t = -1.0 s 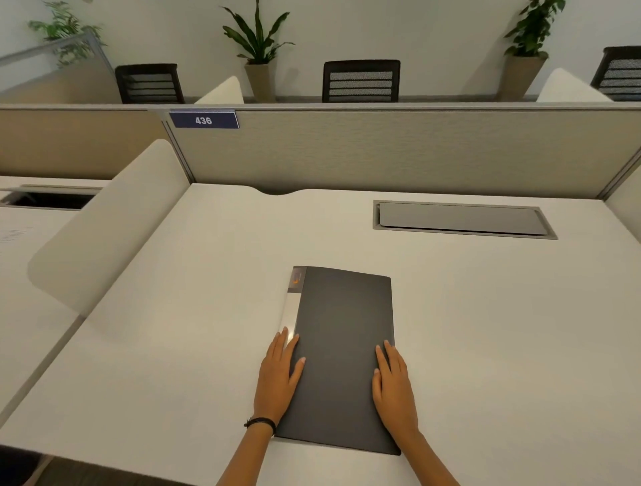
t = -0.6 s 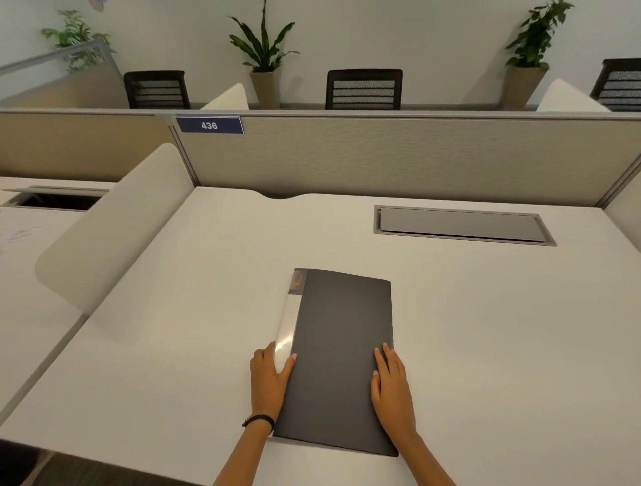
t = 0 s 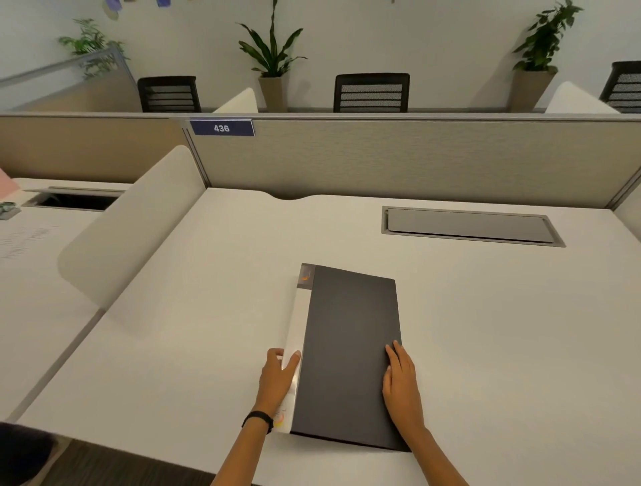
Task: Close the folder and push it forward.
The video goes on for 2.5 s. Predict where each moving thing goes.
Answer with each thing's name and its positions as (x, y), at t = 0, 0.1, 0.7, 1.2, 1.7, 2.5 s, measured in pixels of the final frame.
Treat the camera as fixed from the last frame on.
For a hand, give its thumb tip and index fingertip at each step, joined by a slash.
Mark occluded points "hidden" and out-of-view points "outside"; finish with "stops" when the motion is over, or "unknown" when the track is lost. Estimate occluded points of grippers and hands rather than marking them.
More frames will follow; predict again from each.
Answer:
dark gray folder: (344, 352) (345, 350) (341, 312) (333, 263) (332, 239) (334, 229)
left hand: (299, 353)/(289, 352) (297, 350)/(290, 346) (289, 326)/(285, 315) (285, 277)/(282, 271) (294, 247)/(294, 242) (301, 243)/(292, 232)
right hand: (388, 369)/(389, 347) (390, 366)/(392, 345) (393, 348)/(403, 337) (381, 310)/(386, 293) (372, 270)/(377, 261) (374, 253)/(377, 251)

